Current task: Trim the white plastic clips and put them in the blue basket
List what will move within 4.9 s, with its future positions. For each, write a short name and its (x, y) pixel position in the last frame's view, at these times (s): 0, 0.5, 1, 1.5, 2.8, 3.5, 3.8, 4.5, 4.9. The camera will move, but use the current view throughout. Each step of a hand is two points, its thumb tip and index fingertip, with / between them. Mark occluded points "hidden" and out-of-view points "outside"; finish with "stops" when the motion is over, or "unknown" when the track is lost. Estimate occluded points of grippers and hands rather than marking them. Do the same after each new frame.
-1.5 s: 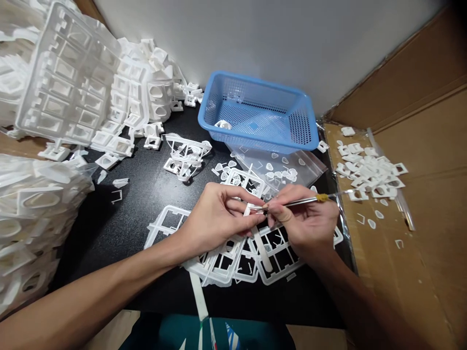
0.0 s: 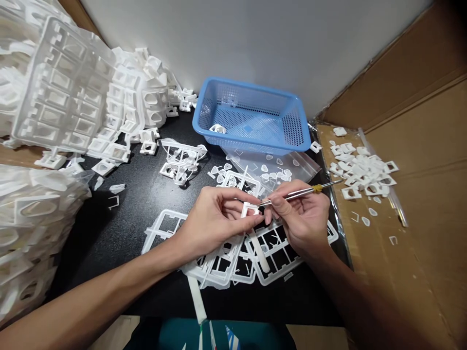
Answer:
small white plastic clip: (250, 210) (255, 208) (251, 209) (254, 221) (248, 234) (251, 239) stops
metal trimming tool with yellow band: (298, 193) (315, 200) (315, 207) (310, 199) (301, 207) stops
left hand: (266, 218)/(263, 205) (268, 220)/(266, 205) (263, 218)/(259, 216) (265, 224)/(259, 230) (268, 247)/(252, 249) (276, 254)/(253, 251) stops
right hand: (270, 200)/(274, 199) (275, 202)/(279, 202) (274, 210)/(278, 212) (283, 206)/(285, 203) (279, 226)/(279, 217) (278, 222)/(280, 218) (276, 222)/(279, 219) (280, 222)/(283, 217) (276, 223)/(279, 218)

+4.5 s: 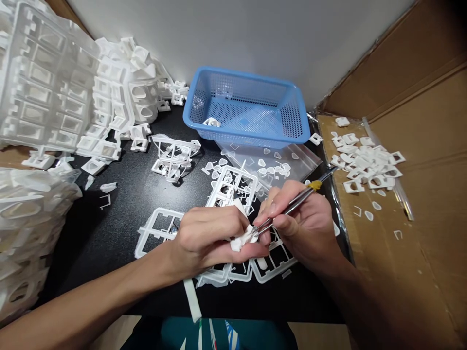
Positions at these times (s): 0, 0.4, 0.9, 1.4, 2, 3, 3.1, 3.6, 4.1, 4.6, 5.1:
metal trimming tool with yellow band: (296, 202) (294, 202) (302, 199) (301, 201) (308, 202) (302, 204) (298, 202) (304, 204) (303, 204) (299, 201) (299, 203)
left hand: (269, 256)/(245, 252) (268, 254)/(245, 252) (266, 253)/(245, 250) (268, 251)/(245, 249) (267, 251)/(245, 248) (264, 248)/(246, 248) stops
right hand: (273, 220)/(276, 215) (268, 221)/(272, 215) (289, 209)/(289, 209) (270, 220)/(273, 217) (279, 217)/(285, 213) (268, 222)/(276, 218) (280, 218)/(285, 218) (273, 220)/(277, 214) (271, 220)/(277, 215) (270, 218)/(275, 215) (267, 222)/(273, 216)

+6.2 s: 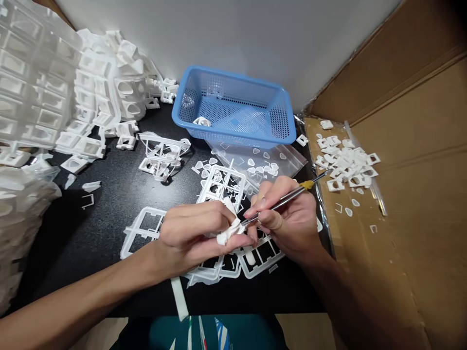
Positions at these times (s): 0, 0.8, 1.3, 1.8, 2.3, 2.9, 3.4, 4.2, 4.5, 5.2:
metal trimming tool with yellow band: (285, 199) (282, 203) (284, 206) (282, 201) (283, 204) (285, 204) (285, 204) (282, 202) (287, 205) (294, 211)
left hand: (252, 244)/(235, 247) (248, 243)/(234, 247) (247, 243)/(232, 247) (247, 239)/(229, 239) (250, 245)/(236, 247) stops
right hand: (255, 215)/(264, 210) (248, 220)/(259, 214) (245, 224)/(259, 220) (261, 213)/(271, 211) (250, 221)/(261, 215) (250, 222)/(260, 217) (250, 220)/(259, 217) (256, 220)/(264, 216) (254, 225)/(263, 218) (252, 233)/(259, 228)

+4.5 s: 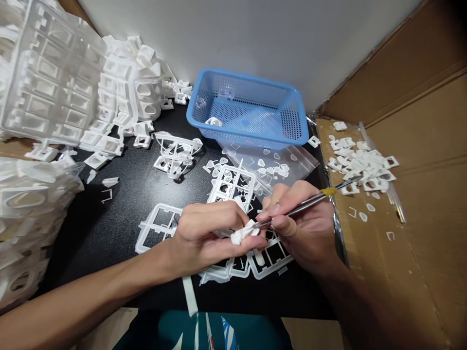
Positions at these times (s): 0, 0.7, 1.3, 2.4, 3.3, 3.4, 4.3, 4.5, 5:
metal trimming tool with yellow band: (305, 204) (312, 211) (314, 207) (307, 202) (298, 203) (298, 203) (303, 205) (314, 207) (309, 207)
right hand: (270, 223)/(279, 216) (268, 231)/(276, 226) (268, 223)/(279, 218) (269, 222)/(282, 215) (270, 222)/(277, 214) (270, 222)/(278, 215) (266, 225)/(274, 220) (277, 234)/(285, 225) (266, 227)/(274, 222)

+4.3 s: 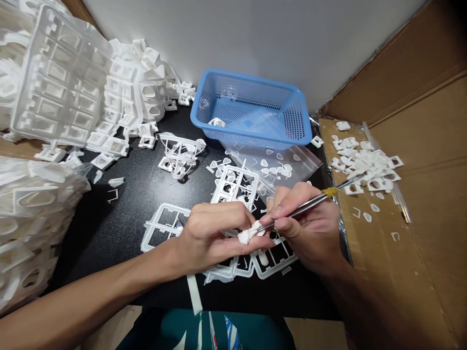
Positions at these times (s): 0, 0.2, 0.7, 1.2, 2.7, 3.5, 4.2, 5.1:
metal trimming tool with yellow band: (309, 204) (320, 207) (315, 207) (311, 204) (311, 206) (312, 203) (311, 206) (308, 201)
right hand: (272, 224)/(280, 220) (282, 233)/(291, 224) (271, 226)/(280, 222) (270, 225)/(279, 221) (267, 227)/(278, 224) (268, 220)/(280, 219) (267, 226)/(278, 222) (271, 217)/(280, 215)

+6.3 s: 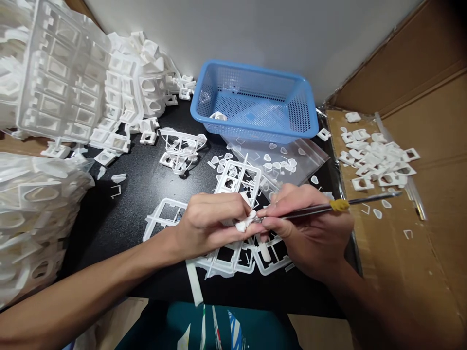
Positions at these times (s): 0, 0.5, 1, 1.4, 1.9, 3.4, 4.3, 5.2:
metal trimming tool with yellow band: (319, 209) (325, 196) (310, 197) (307, 195) (315, 203) (322, 204) (322, 204) (327, 209)
left hand: (264, 237)/(249, 235) (270, 235)/(247, 239) (270, 240)/(258, 242) (270, 242)/(256, 242) (269, 239)/(252, 240) (270, 239)/(250, 241) (270, 241)/(250, 244) (271, 245)/(251, 244)
right hand: (261, 220)/(273, 219) (307, 195)/(314, 199) (272, 216)/(281, 214) (269, 214)/(278, 212) (264, 224)/(274, 220) (266, 222)/(279, 219) (269, 224)/(283, 217) (271, 226)/(287, 220)

